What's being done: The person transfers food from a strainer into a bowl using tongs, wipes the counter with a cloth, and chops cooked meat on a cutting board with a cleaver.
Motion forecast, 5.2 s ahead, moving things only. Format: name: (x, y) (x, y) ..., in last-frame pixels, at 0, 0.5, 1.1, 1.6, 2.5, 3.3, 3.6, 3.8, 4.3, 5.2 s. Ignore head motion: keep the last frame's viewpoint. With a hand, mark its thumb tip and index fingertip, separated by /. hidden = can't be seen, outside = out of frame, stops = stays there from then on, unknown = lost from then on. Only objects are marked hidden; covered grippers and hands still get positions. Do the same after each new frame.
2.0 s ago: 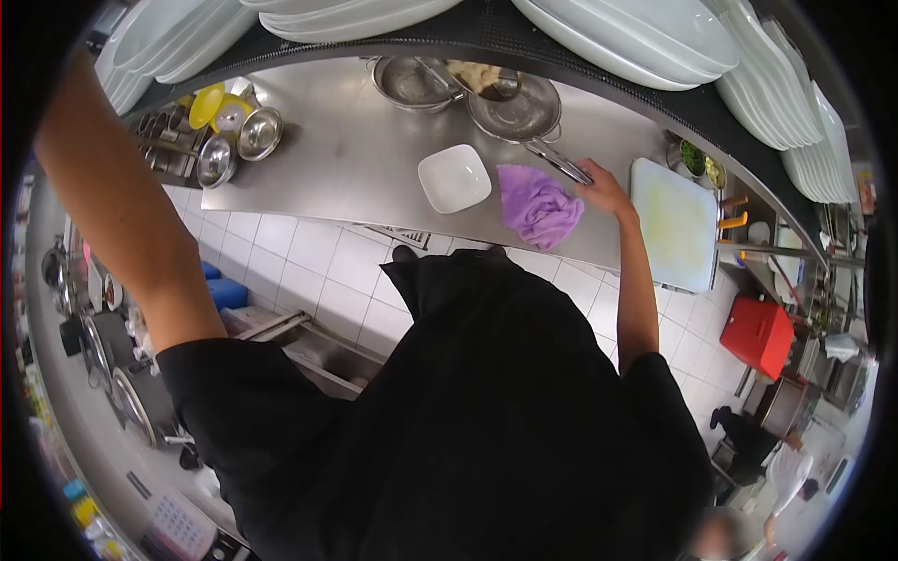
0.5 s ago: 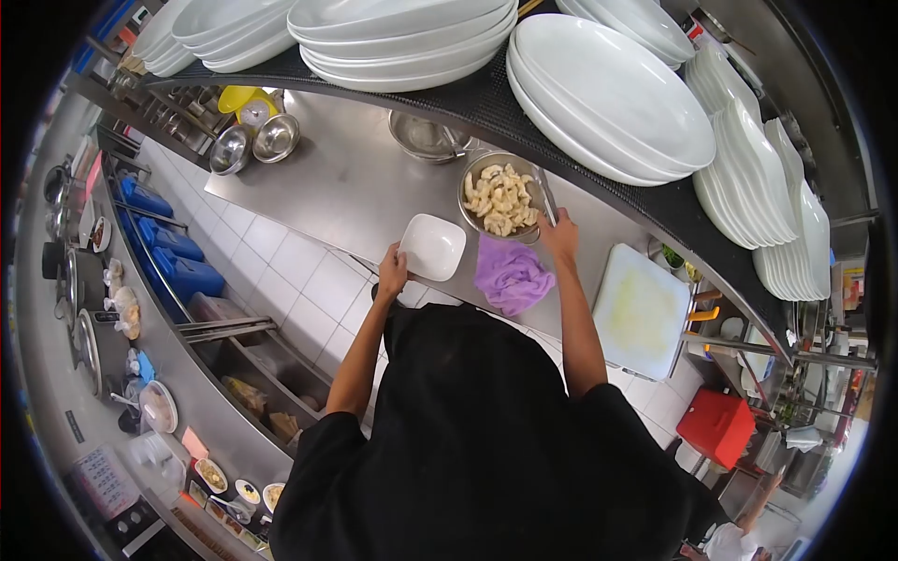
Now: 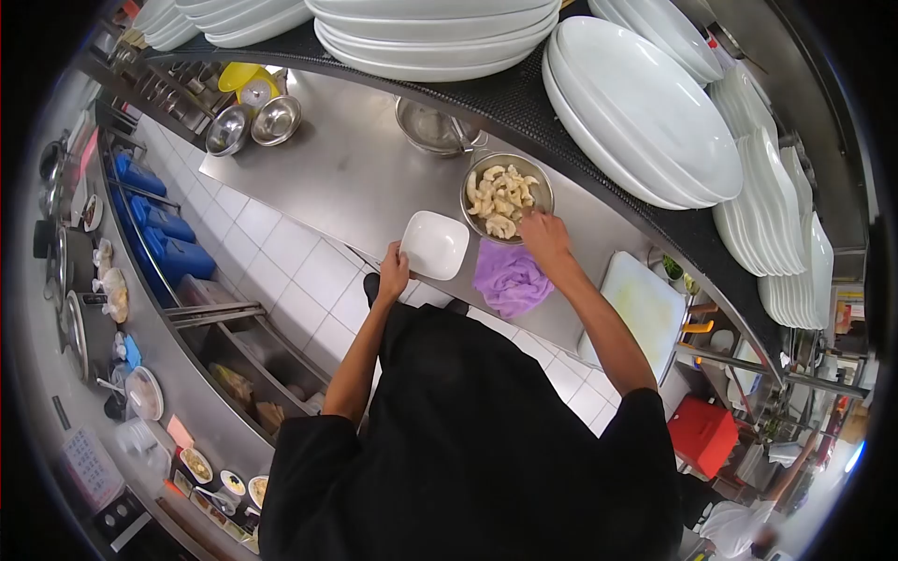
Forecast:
metal tongs: (525, 217) (533, 212) (516, 205) (513, 196) (499, 216) (519, 205) (491, 236) (479, 240) (529, 219) (525, 216)
right hand: (525, 223)/(531, 220) (536, 226)/(549, 221) (519, 209)/(534, 209) (527, 214)/(530, 212) (501, 227)/(511, 222) (523, 213)/(537, 210) (501, 249)/(513, 243) (490, 252)/(506, 247) (541, 230)/(550, 223) (528, 233)/(544, 236)

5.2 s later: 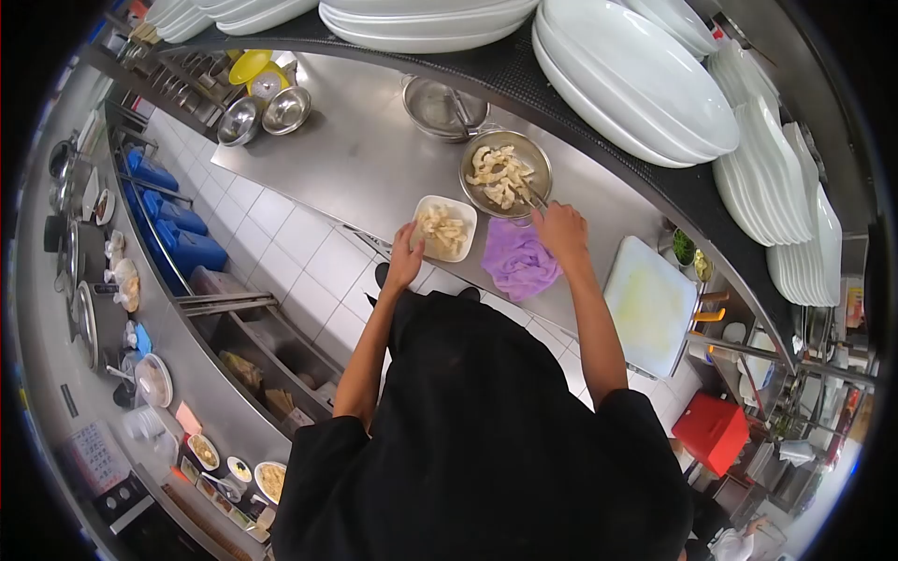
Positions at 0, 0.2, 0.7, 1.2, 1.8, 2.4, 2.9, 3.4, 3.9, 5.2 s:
metal tongs: (530, 195) (518, 193) (522, 200) (491, 217) (510, 202) (538, 196) (479, 220) (532, 177) (535, 179) (489, 218)
left hand: (421, 240)/(411, 219) (427, 238)/(419, 215) (427, 244)/(423, 229) (430, 242)/(423, 222) (419, 247)/(411, 229) (426, 216)/(425, 197) (421, 212)/(421, 193) (426, 211)/(427, 194) (434, 203)/(441, 194) (423, 200)/(429, 190)
right hand: (534, 211)/(550, 215) (523, 204)/(537, 214) (528, 214)/(541, 215) (499, 233)/(515, 230) (517, 217)/(531, 216) (538, 213)/(553, 211) (486, 234)/(500, 235) (531, 192)/(543, 191) (541, 189)/(553, 188) (490, 226)/(506, 218)

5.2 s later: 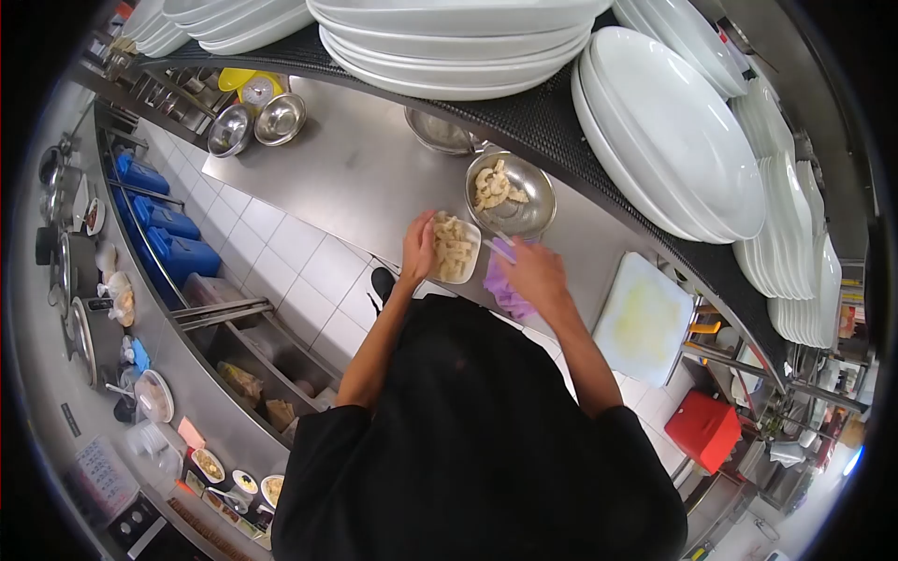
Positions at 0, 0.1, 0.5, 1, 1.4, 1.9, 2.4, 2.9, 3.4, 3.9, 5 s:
metal tongs: (497, 248) (532, 231) (533, 203) (491, 248) (513, 199) (494, 246) (530, 193) (531, 197) (515, 239) (526, 206) (483, 266)
left hand: (428, 223)/(433, 212) (431, 227)/(434, 214) (428, 224)/(428, 209) (426, 233)/(425, 218) (430, 239)/(424, 223) (419, 238)/(423, 222) (422, 242)/(424, 226) (415, 245)/(415, 228) (429, 242)/(421, 225) (419, 256)/(411, 236) (416, 254)/(406, 236)
right hand: (498, 258)/(514, 248) (529, 243)/(545, 234) (549, 229)/(561, 224) (501, 263)/(516, 254) (517, 213)/(529, 222) (496, 260)/(504, 256) (535, 209)/(549, 199) (544, 220)/(556, 211) (520, 251)/(533, 239) (540, 227)/(549, 220) (493, 276)/(498, 267)

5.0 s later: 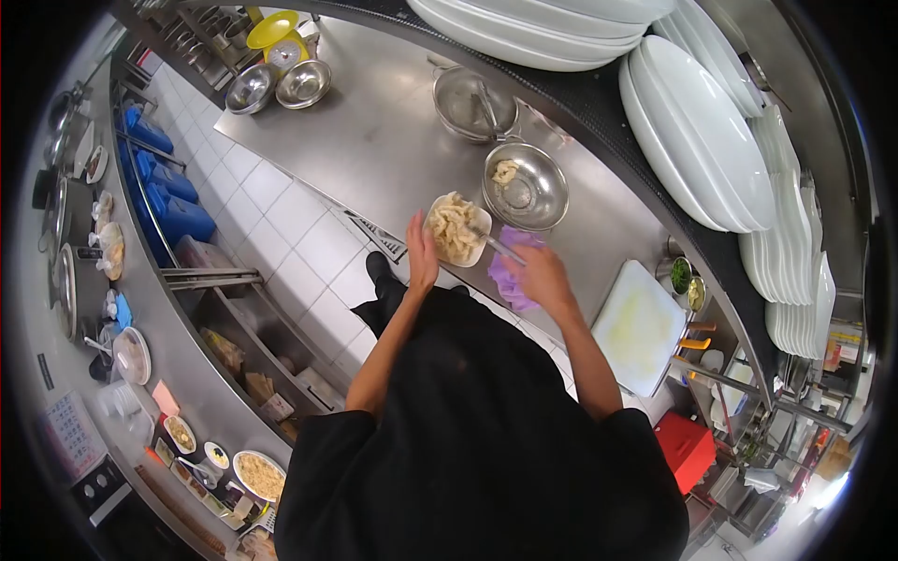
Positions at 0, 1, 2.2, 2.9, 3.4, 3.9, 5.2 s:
metal tongs: (498, 247) (514, 224) (481, 253) (550, 218) (536, 205) (531, 188) (531, 188)
square white bowl: (459, 231) (457, 231) (455, 230) (448, 229) (348, 255) (208, 315) (191, 400)
purple cloth: (518, 271) (518, 271) (518, 271) (518, 271) (518, 271) (522, 271) (393, 183)
left hand: (428, 230)/(419, 212) (430, 236)/(417, 213) (423, 239)/(426, 223) (424, 248)/(425, 232) (339, 290)/(332, 272) (215, 339)/(216, 334) (208, 385)/(201, 383)
right hand: (507, 258)/(511, 251) (524, 249)/(534, 241) (492, 268)/(503, 268) (549, 235)/(562, 229) (549, 223)/(566, 209) (527, 230)/(516, 223) (388, 201)/(383, 182)

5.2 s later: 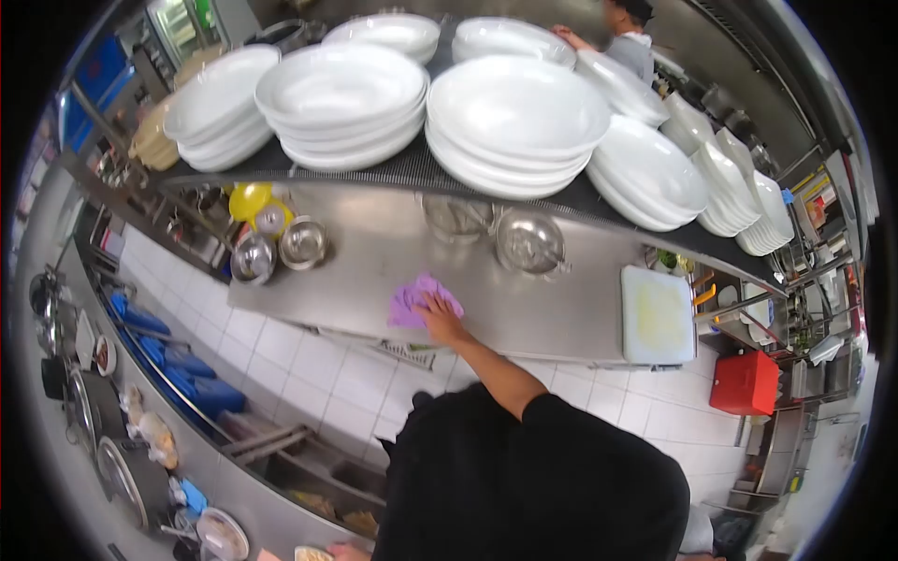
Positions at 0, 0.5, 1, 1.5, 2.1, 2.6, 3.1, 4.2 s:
purple cloth: (424, 303) (578, 352) (607, 326) (596, 316) (572, 310) (579, 308) (575, 310) (580, 318)
left hand: (325, 535)/(317, 536) (367, 394)/(356, 383) (467, 299)/(449, 276) (477, 290)/(450, 270) (468, 302)/(455, 285) (469, 302)/(455, 286) (469, 302)/(455, 285) (484, 306)/(474, 294)
right hand: (426, 319)/(415, 306) (572, 372)/(580, 351) (603, 337)/(612, 324) (586, 327)/(600, 309) (574, 293)/(576, 287) (586, 284)/(587, 281) (577, 290)/(580, 284) (719, 304)/(708, 302)

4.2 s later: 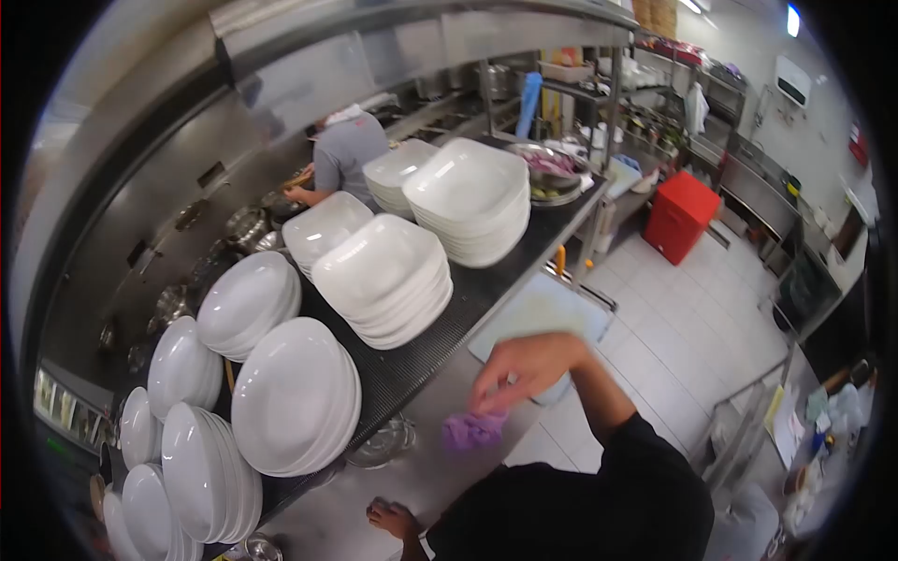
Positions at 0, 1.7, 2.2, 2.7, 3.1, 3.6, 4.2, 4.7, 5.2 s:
left hand: (391, 505)/(377, 502) (412, 501)/(400, 492) (387, 505)/(372, 501) (409, 508)/(391, 503) (410, 506)/(391, 504) (406, 509)/(388, 505) (373, 530)/(357, 532) stops
right hand: (490, 409)/(482, 411) (533, 69)/(539, 48) (531, 27)/(537, 4) (531, 21)/(555, 5) (545, 22)/outside (535, 17)/outside (522, 12)/outside stops

